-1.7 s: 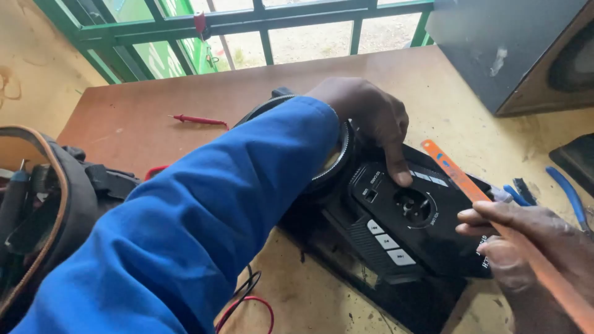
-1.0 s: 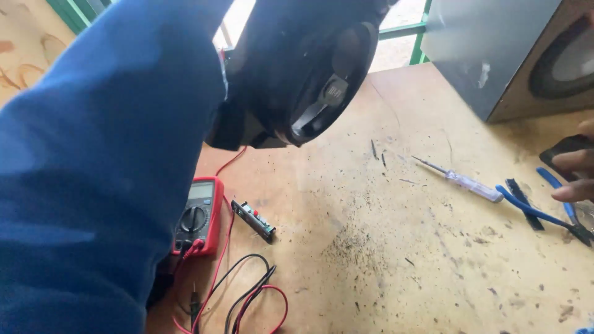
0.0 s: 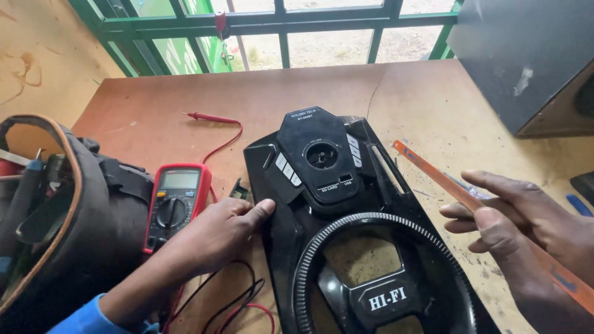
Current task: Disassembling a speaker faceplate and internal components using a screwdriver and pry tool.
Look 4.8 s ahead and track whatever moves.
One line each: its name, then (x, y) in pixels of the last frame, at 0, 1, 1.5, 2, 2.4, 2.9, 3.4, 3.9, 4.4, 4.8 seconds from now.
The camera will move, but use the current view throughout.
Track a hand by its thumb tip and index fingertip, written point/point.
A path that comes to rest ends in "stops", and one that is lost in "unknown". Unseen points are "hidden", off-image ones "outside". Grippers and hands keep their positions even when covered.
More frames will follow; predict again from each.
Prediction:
black plastic speaker faceplate: (353, 227) (358, 224) (349, 224) (339, 231) (353, 235) (355, 236) (349, 234) (353, 241) (354, 235) (354, 242)
orange hacksaw blade: (492, 221) (482, 233) (450, 225) (457, 248) (476, 262) (494, 271) (482, 268) (490, 283) (483, 272) (482, 255)
left hand: (274, 198)/(243, 231) (372, 170)/(367, 137) (363, 171)/(362, 151) (365, 179)/(367, 158) (368, 177)/(368, 160) (375, 183)/(377, 162) (370, 182)/(370, 166) (372, 180)/(374, 163) (372, 184)/(375, 165) (378, 182)/(378, 164)
right hand: (487, 213)/(467, 175) (435, 212)/(411, 196) (445, 217)/(422, 200) (457, 239)/(433, 216) (452, 234)/(432, 215) (473, 253)/(446, 248) (457, 253)/(440, 234) (455, 253)/(433, 232) (434, 246)/(421, 236) (463, 238)/(447, 220)

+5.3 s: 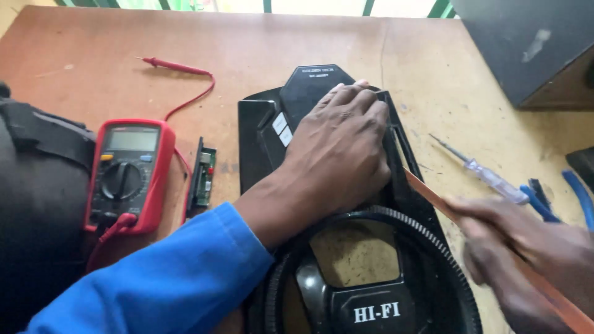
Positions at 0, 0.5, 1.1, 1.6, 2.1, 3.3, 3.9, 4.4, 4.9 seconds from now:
black plastic speaker faceplate: (348, 212) (336, 211) (336, 218) (343, 214) (344, 215) (344, 220) (344, 218) (348, 213) (350, 218)
orange hacksaw blade: (497, 243) (486, 250) (485, 256) (491, 250) (514, 182) (495, 231) (491, 155) (484, 179) (493, 189)
left hand: (382, 138)/(379, 115) (375, 147)/(376, 125) (376, 146)/(376, 125) (386, 150)/(381, 122) (386, 149)/(383, 125) (386, 154)/(382, 124) (396, 159)/(381, 122) stops
right hand: (472, 219)/(446, 200) (437, 201)/(430, 199) (442, 209)/(423, 192) (450, 215)/(428, 198) (546, 188)/(496, 166) (450, 231)/(439, 209) (432, 178)/(423, 181) (436, 189)/(421, 185) (464, 192)/(460, 197)

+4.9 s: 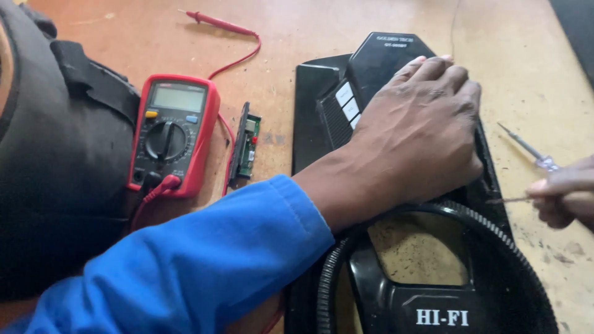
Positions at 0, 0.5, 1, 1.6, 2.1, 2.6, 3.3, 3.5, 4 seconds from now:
orange hacksaw blade: (562, 193) (565, 193) (566, 191) (567, 196) (577, 203) (560, 196) (567, 191) (555, 185) (560, 188)
right hand: (524, 193)/(518, 198) (544, 187)/(526, 182) (553, 201)/(523, 178) (529, 199)/(518, 185) (551, 202)/(535, 190) (532, 195)/(518, 185) (510, 190)/(506, 180) (510, 190)/(507, 183) (509, 182)/(507, 177)

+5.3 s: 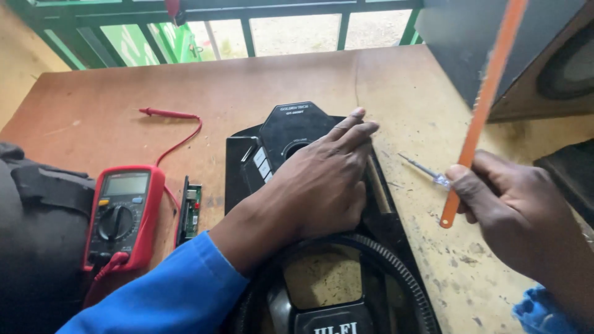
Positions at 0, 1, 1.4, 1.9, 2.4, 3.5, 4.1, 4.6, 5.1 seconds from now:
black plastic speaker faceplate: (317, 234) (326, 230) (319, 229) (327, 235) (328, 230) (245, 87) (323, 201) (298, 207) (307, 192)
orange hacksaw blade: (484, 107) (405, 149) (423, 154) (499, 246) (461, 229) (488, 156) (439, 186) (398, 226) (387, 233)
left hand: (360, 192)/(369, 146) (361, 172)/(371, 133) (363, 147)/(334, 100) (394, 146)/(394, 139) (392, 161)/(354, 140) (94, 135)/(147, 109) outside (201, 137)/(203, 121) (254, 137)/(217, 100)
right hand: (452, 168)/(467, 208) (455, 197)/(444, 185) (455, 190)/(423, 167) (513, 225)/(444, 218) (442, 226)/(414, 236) (525, 167)/(503, 151) (424, 175)/(420, 149) (382, 221)/(382, 232) (393, 222)/(380, 216)

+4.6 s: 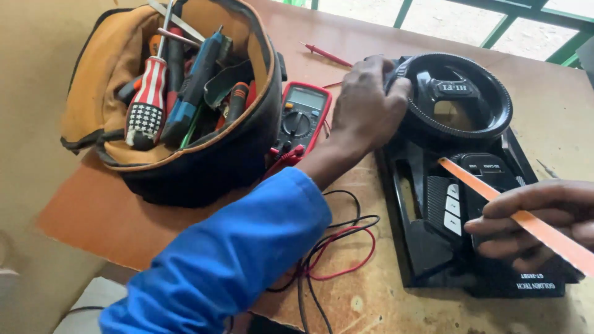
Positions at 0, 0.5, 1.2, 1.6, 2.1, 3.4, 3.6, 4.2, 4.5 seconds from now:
black plastic speaker faceplate: (459, 167) (455, 161) (452, 164) (439, 156) (477, 149) outside outside outside outside
orange hacksaw blade: (524, 218) (500, 223) (437, 226) (480, 214) (508, 191) (569, 272) (567, 293) (568, 278) (560, 269)
left hand: (408, 83)/(397, 72) (432, 100)/(397, 60) (436, 106)/(397, 67) (421, 82)/(357, 76) (447, 98)/(419, 114) outside outside outside outside
right hand: (506, 211)/(504, 219) (516, 215)/(494, 208) (404, 182)/(421, 208) (450, 195)/(439, 180) (494, 185)/(460, 175) (566, 186)/(559, 153) (571, 212)/(562, 186) (566, 207)/(570, 158) (556, 202)/(557, 157)

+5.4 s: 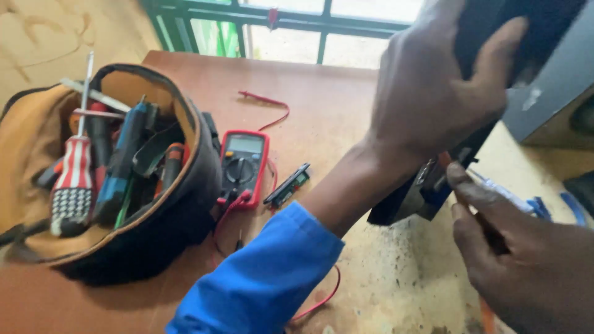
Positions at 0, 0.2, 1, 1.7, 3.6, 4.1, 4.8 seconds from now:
black plastic speaker faceplate: (473, 111) (468, 119) (462, 116) (476, 113) (451, 112) (453, 114) (460, 110)
orange hacksaw blade: (471, 246) (466, 246) (464, 237) (471, 245) (468, 219) (461, 229) (469, 218)
left hand: (522, 20)/outside (508, 25)/(481, 23) (498, 26)/(463, 44) (518, 38)/(495, 23) (487, 24)/(477, 4) (489, 36)/(474, 32) (494, 29)/(476, 34)
right hand: (458, 203)/(452, 156) (452, 203)/(446, 165) (453, 193)/(449, 158) (459, 192)/(453, 158) (460, 213)/(456, 170) (447, 187)/(442, 152) (459, 213)/(449, 172)

